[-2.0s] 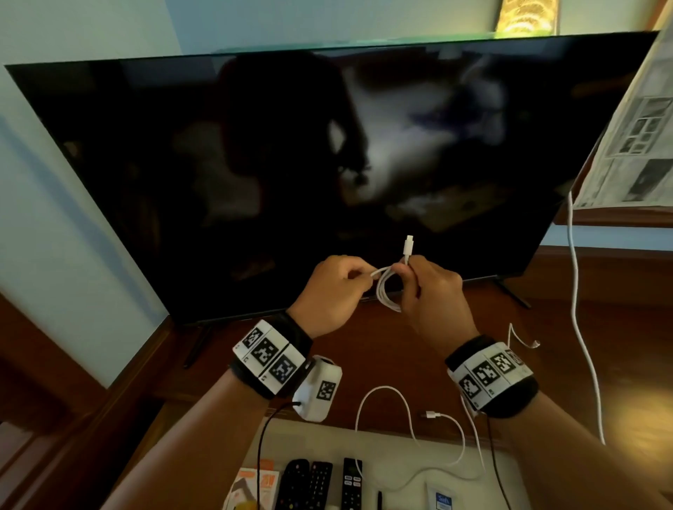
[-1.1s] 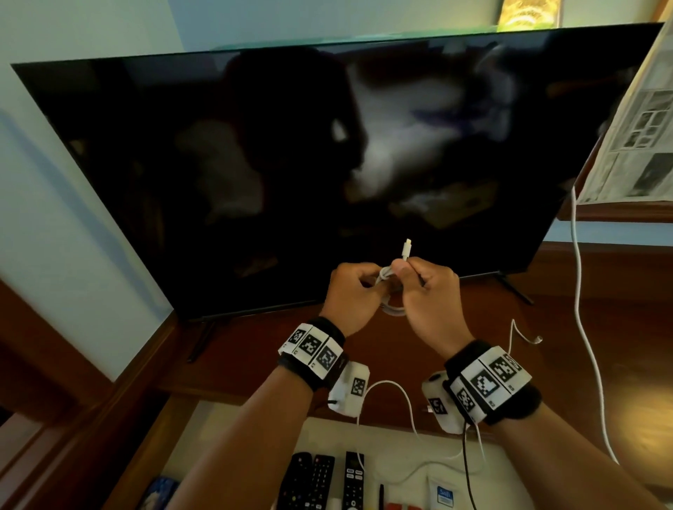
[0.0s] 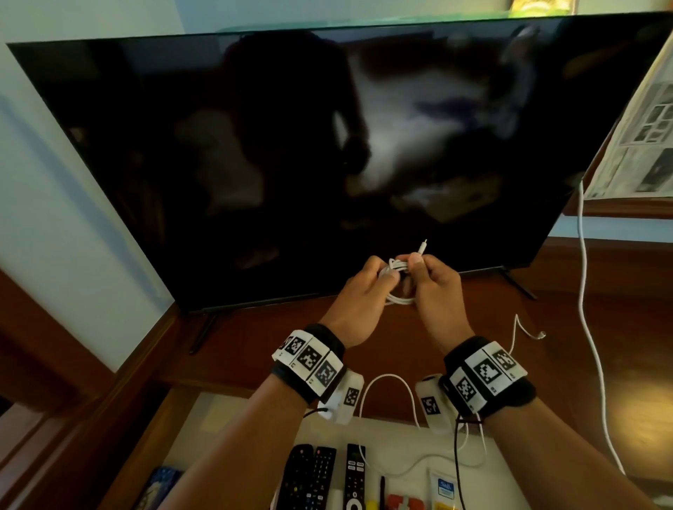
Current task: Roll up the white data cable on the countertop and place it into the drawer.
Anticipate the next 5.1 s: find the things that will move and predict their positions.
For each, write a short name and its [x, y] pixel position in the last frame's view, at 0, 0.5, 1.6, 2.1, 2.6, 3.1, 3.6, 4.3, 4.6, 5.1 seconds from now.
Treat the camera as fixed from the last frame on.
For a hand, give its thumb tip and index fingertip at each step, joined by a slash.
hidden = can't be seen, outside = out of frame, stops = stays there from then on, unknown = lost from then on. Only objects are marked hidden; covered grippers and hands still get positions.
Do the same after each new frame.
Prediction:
white data cable: [399, 280] [399, 272] [468, 395] outside outside outside stops
white data cable: [419, 431] [419, 431] [419, 431] [419, 431] [419, 431] [419, 431] [509, 483] outside outside [571, 379]
left hand: [397, 273]/[392, 284] [385, 281]/[386, 297] [398, 376]/[421, 371] outside/[444, 489] outside/[400, 498] outside/[400, 500] [398, 492]/[397, 491] [437, 308]/[459, 332] [468, 250]/[502, 310] [442, 247]/[467, 241]
right hand: [416, 255]/[397, 265] [426, 244]/[408, 250] [497, 390]/[472, 376] outside outside [458, 406]/[452, 391] [466, 394]/[452, 387] [505, 280]/[491, 287] [463, 271]/[460, 271] [434, 321]/[430, 343]

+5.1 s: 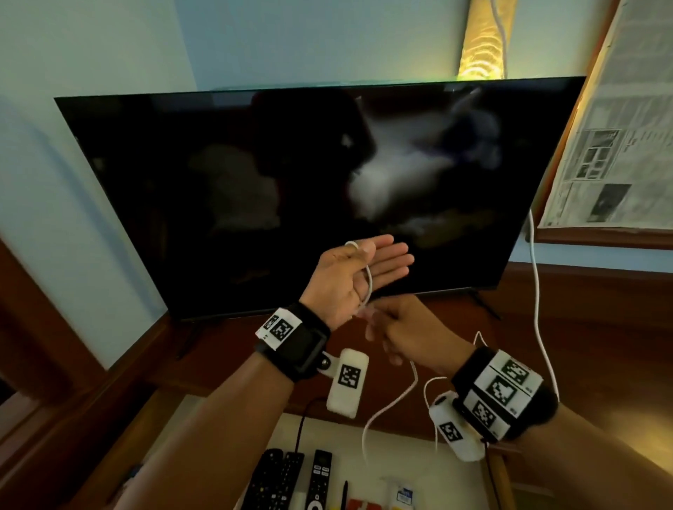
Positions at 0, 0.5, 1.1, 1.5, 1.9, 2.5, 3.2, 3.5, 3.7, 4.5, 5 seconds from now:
white data cable: [368, 300] [382, 299] [374, 289] [379, 309] [364, 283] [373, 293] [375, 300] [369, 274] [376, 325] [371, 285] [381, 287]
left hand: [369, 248]/[392, 245] [389, 282]/[398, 322] [377, 275]/[389, 287] [382, 286]/[397, 333] [377, 269]/[389, 286] [364, 251]/[394, 266] [373, 267]/[396, 293] [385, 279]/[385, 299] [387, 302]/[373, 347] [388, 287]/[378, 314] [386, 268]/[362, 301]
right hand: [366, 310]/[363, 328] [397, 271]/[399, 277] [377, 317]/[369, 325] [395, 285]/[390, 290] [367, 336]/[355, 343] [381, 325]/[367, 341] [387, 320]/[374, 324] [374, 346]/[367, 354] [394, 322]/[403, 324] [380, 322]/[378, 334] [393, 286]/[377, 279]

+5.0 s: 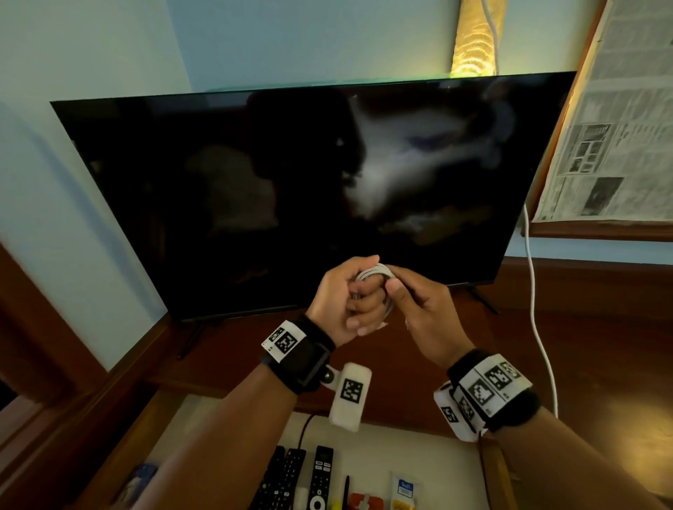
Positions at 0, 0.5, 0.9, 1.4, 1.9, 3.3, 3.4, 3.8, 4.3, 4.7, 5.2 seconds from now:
white data cable: [377, 282] [405, 299] [399, 295] [396, 295] [394, 308] [398, 307] [401, 311] [422, 294] [407, 303] [400, 301] [393, 304]
left hand: [382, 263]/[359, 295] [402, 259]/[400, 290] [389, 256]/[378, 281] [389, 256]/[379, 283] [389, 268]/[401, 283] [398, 263]/[400, 296] [399, 264]/[398, 297] [402, 329]/[413, 326] [401, 301]/[404, 296] [407, 296]/[392, 278] [388, 292]/[387, 287]
right hand: [390, 281]/[374, 274] [416, 273]/[405, 286] [428, 284]/[412, 279] [413, 285]/[413, 263] [397, 295]/[401, 274] [411, 282]/[398, 271] [409, 279]/[393, 282] [443, 263]/[426, 270] [426, 279]/[417, 280] [418, 282]/[406, 283] [398, 292]/[385, 273]

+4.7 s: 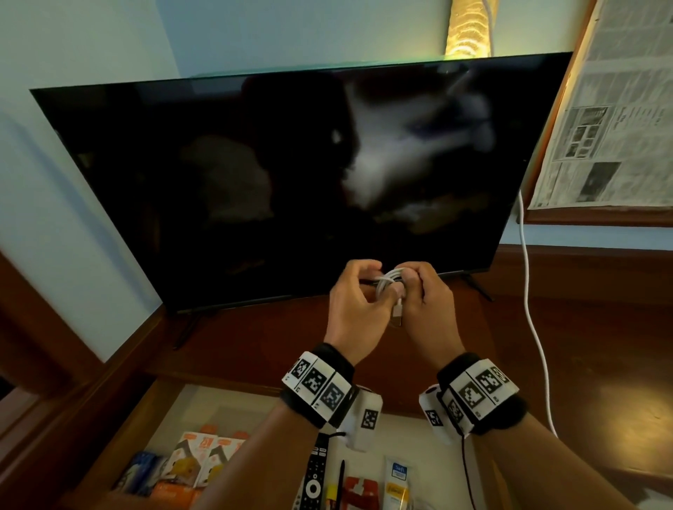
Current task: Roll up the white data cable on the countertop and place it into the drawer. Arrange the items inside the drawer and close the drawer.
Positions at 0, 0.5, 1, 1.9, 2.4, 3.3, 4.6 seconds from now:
white data cable: [392, 290] [385, 294] [389, 288] [421, 282] [392, 374] hidden outside
left hand: [398, 286]/[384, 268] [380, 282]/[379, 277] [383, 284]/[381, 287] [403, 307]/[412, 324] [370, 351]/[370, 355] outside/[361, 493] outside
right hand: [410, 271]/[398, 273] [389, 281]/[376, 263] [408, 264]/[395, 258] [436, 241]/[424, 259] [411, 376]/[404, 382] outside outside

